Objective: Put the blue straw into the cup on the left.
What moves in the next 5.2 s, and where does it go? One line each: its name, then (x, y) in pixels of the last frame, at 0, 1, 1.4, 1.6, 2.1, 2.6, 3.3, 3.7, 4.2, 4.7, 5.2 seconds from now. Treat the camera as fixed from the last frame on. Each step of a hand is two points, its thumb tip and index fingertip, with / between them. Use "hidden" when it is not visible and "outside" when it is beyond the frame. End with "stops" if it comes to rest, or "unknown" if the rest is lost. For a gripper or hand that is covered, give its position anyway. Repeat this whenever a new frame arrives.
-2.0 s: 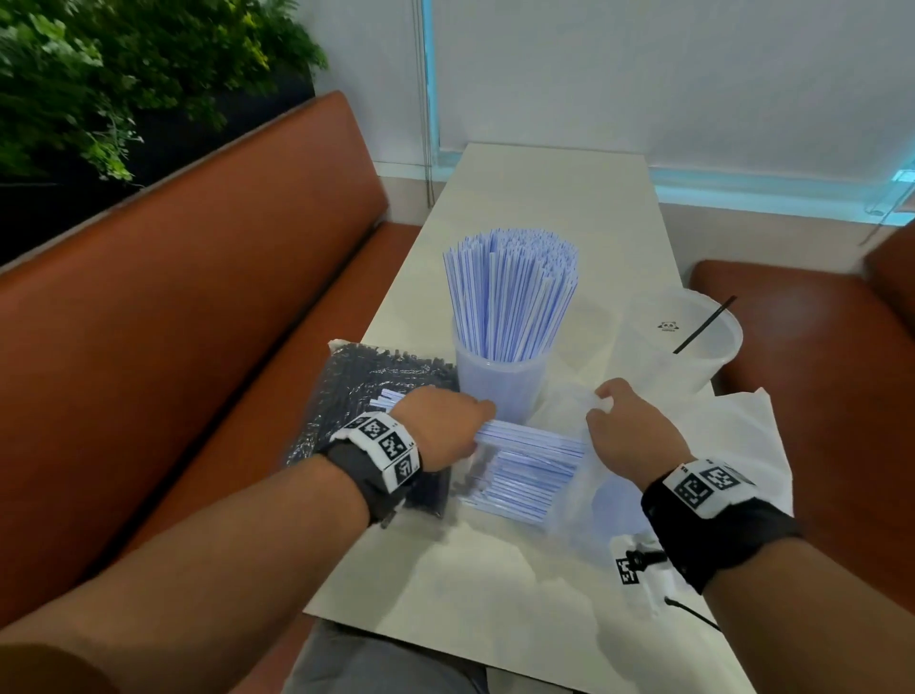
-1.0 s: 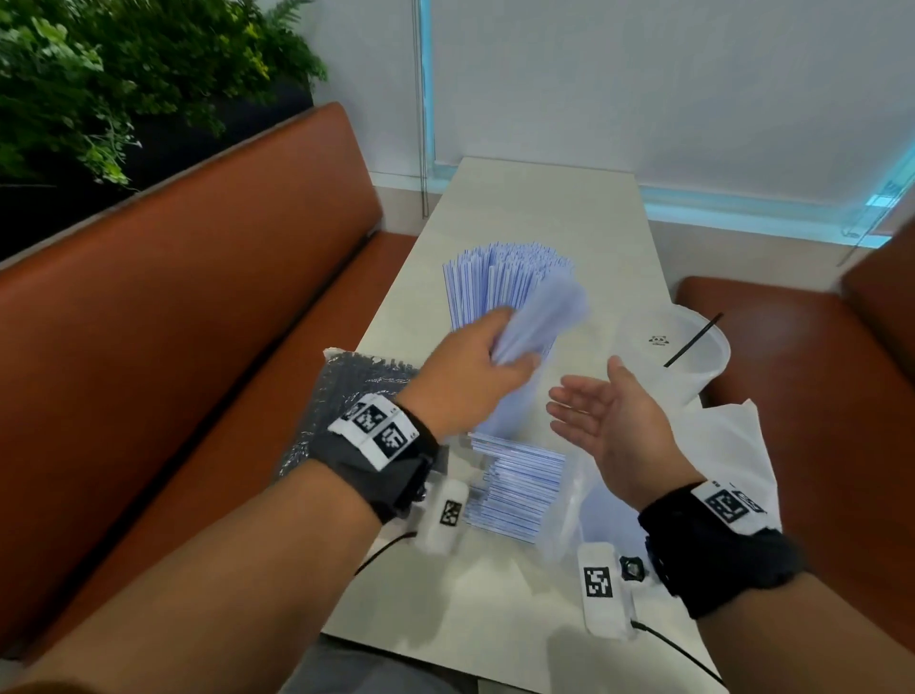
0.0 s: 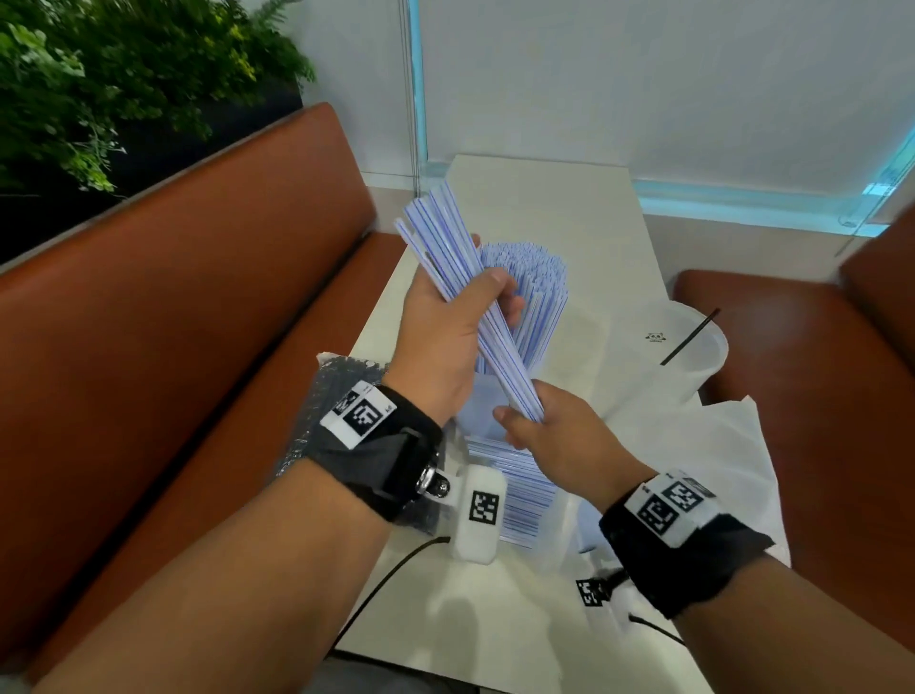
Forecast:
bunch of blue-striped straws: hidden hidden hidden hidden hidden hidden (475, 431) (449, 414) (478, 404) (506, 315) (495, 308)
left hand: (501, 279)/(488, 261) (500, 308)/(463, 275) (522, 272)/(506, 245) (516, 262)/(501, 232) (473, 311)/(470, 305) (558, 493)/(547, 467) (472, 438)/(477, 426) (430, 424)/(427, 415) (511, 406)/(512, 397) (536, 296)/(528, 285) (530, 304)/(517, 291)
right hand: (498, 406)/(516, 422) (503, 378)/(515, 390) (505, 377)/(515, 386) (504, 377)/(514, 386) (553, 439)/(593, 431) (595, 436)/(600, 448) (594, 428)/(596, 427) (567, 366)/(560, 379) (591, 349)/(551, 372) (593, 373)/(536, 392) (499, 416)/(524, 432)

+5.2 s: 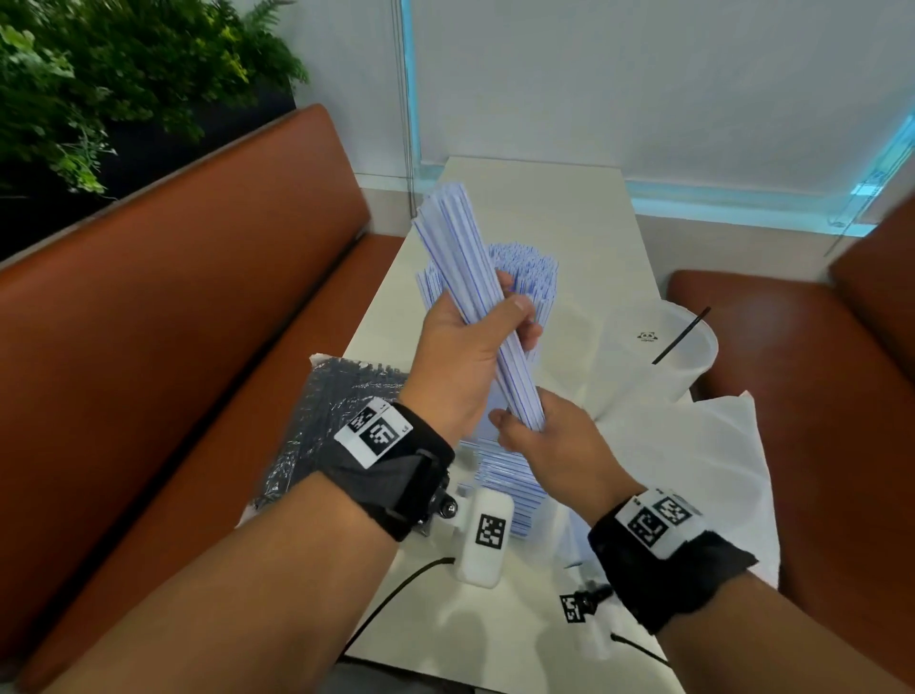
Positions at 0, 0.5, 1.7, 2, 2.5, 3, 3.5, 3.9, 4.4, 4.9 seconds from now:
bunch of blue-striped straws: (486, 308) (429, 247) hidden hidden hidden hidden hidden hidden hidden hidden
bunch of blue-striped straws: hidden hidden hidden hidden hidden hidden (478, 451) (439, 419) (455, 428) (489, 310)
left hand: (520, 303)/(508, 291) (441, 210)/(434, 211) (508, 290)/(502, 248) (495, 274)/(478, 234) (538, 483)/(539, 469) (546, 491)/(547, 469) (450, 449)/(463, 436) (398, 428)/(400, 417) (499, 430)/(504, 410) (525, 299)/(513, 290)
right hand: (491, 415)/(516, 431) (481, 386)/(496, 376) (483, 383)/(496, 381) (530, 394)/(554, 399) (565, 448)/(581, 445) (570, 439)/(582, 437) (579, 434)/(584, 424) (582, 367)/(571, 383) (559, 364)/(534, 395) (567, 363)/(504, 386)

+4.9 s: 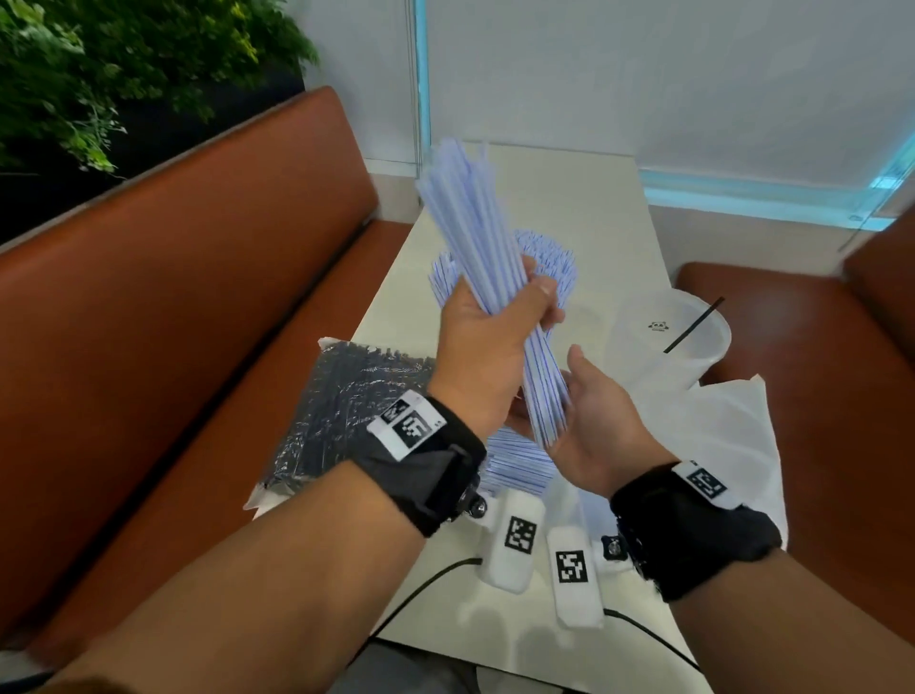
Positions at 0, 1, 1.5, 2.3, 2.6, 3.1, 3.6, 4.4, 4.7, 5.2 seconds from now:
bunch of blue-striped straws: (502, 293) (460, 286) (451, 224) hidden hidden hidden hidden hidden hidden hidden
left hand: (540, 281)/(529, 271) (482, 252)/(476, 248) (465, 185)/(456, 183) (529, 270)/(509, 244) (532, 320)/(512, 253) (554, 274)/(536, 237) (552, 284)/(532, 231) (543, 447)/(533, 446) (556, 487)/(549, 457) (519, 448)/(523, 439)
right hand: (579, 350)/(514, 372) (501, 404)/(508, 362) (510, 366)/(514, 378) (509, 365)/(514, 377) (505, 365)/(506, 367) (511, 368)/(519, 376) (512, 367)/(518, 373) (581, 438)/(589, 441) (591, 437)/(598, 444) (591, 426)/(600, 437)

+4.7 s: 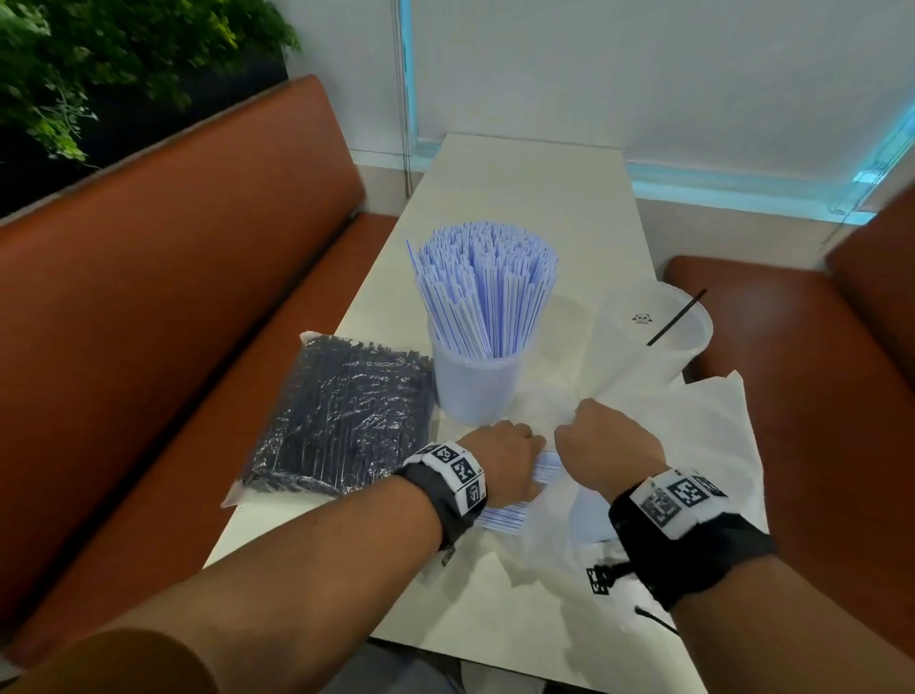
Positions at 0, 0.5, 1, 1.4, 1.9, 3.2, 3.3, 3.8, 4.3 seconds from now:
bunch of blue-striped straws: hidden (496, 442) (420, 406) (443, 409) (462, 277) (413, 267) (414, 261) (437, 233) (453, 279)
left hand: (539, 481)/(532, 451) (502, 442)/(507, 432) (397, 407)/(398, 401) (485, 420)/(490, 400) (488, 241)/(477, 233) (442, 224)/(433, 229) (439, 216)/(428, 216) (453, 185)/(442, 194) (501, 222)/(437, 186)
right hand: (573, 430)/(580, 437) (574, 419)/(582, 430) (564, 344)/(560, 367) (539, 362)/(511, 385) (576, 351)/(523, 377) (487, 416)/(478, 362) (496, 379)/(498, 343) (497, 365)/(506, 376) (499, 364)/(505, 377)

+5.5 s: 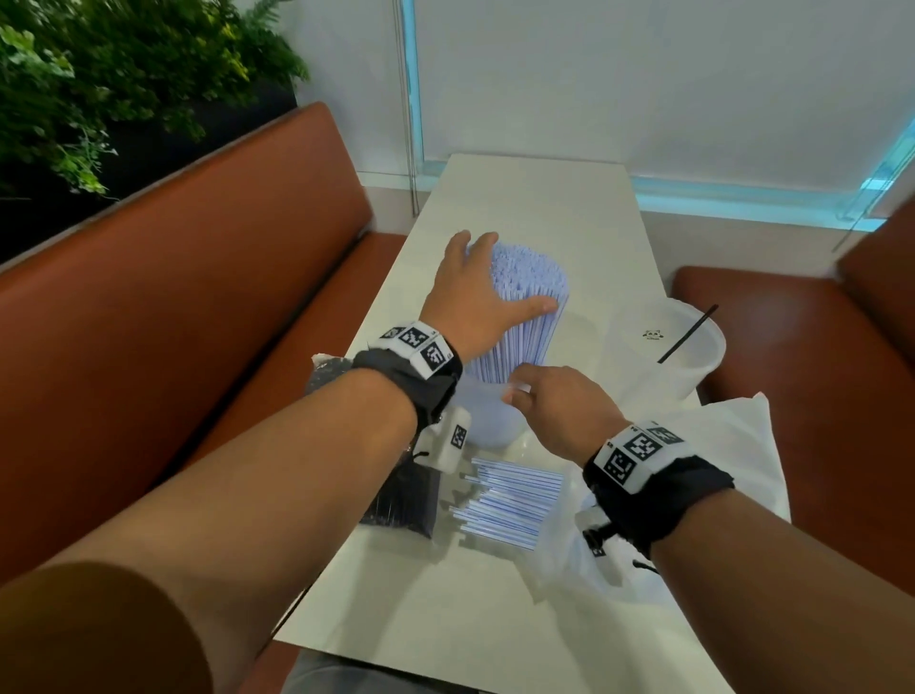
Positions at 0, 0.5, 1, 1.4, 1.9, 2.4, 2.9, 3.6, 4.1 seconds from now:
bunch of blue-striped straws: hidden hidden hidden hidden (525, 477) (434, 437) (481, 427) (469, 343) (436, 331)
left hand: (554, 304)/(491, 235) (541, 301)/(479, 238) (491, 298)/(458, 264) (547, 502)/(546, 477) (541, 481)/(541, 463) (409, 436)/(409, 432) (475, 436)/(476, 420) (493, 318)/(477, 308) (466, 317)/(450, 309)
right hand: (506, 387)/(516, 397) (503, 384)/(512, 396) (544, 431)/(600, 420) (579, 447)/(590, 454) (580, 438)/(594, 447) (566, 419)/(580, 411) (588, 382)/(560, 394) (568, 379)/(531, 401) (527, 380)/(506, 391)

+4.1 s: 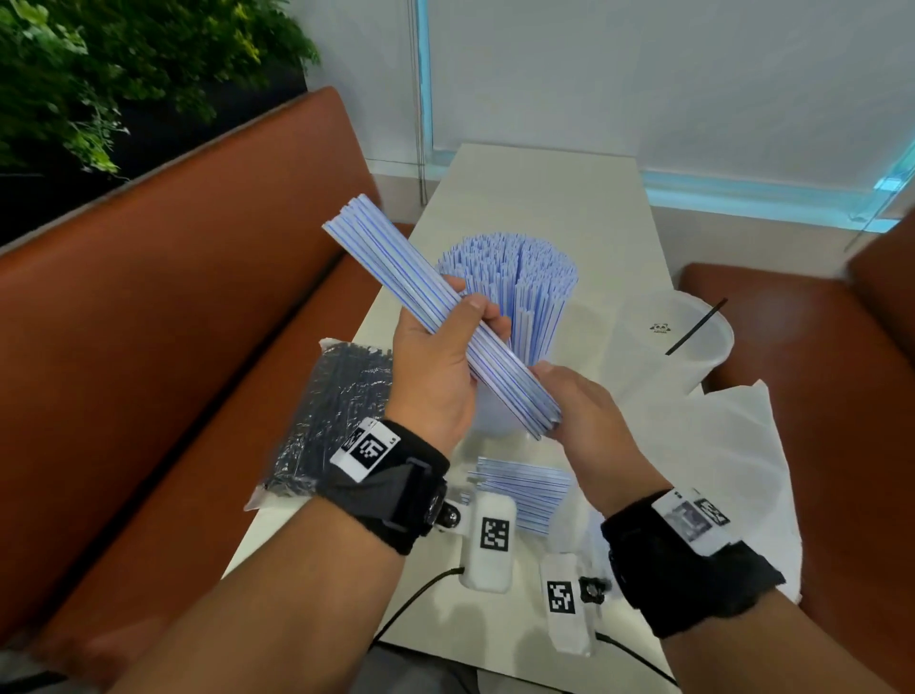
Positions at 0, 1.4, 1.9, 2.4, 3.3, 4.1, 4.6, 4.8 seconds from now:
bunch of blue-striped straws: (448, 315) (487, 308) hidden hidden hidden hidden hidden hidden
bunch of blue-striped straws: hidden hidden hidden hidden hidden hidden (509, 457) (467, 441)
left hand: (478, 301)/(462, 293) (532, 297)/(508, 263) (556, 307)/(528, 244) (551, 323)/(533, 254) (543, 323)/(514, 213) (537, 504)/(548, 478) (516, 457)/(526, 449) (459, 438)/(472, 427)
right hand: (536, 366)/(515, 376) (514, 371)/(524, 387) (515, 369)/(518, 378) (518, 374)/(519, 380) (548, 375)/(576, 380) (599, 437)/(598, 448) (589, 431)/(598, 440) (570, 411)/(595, 416)

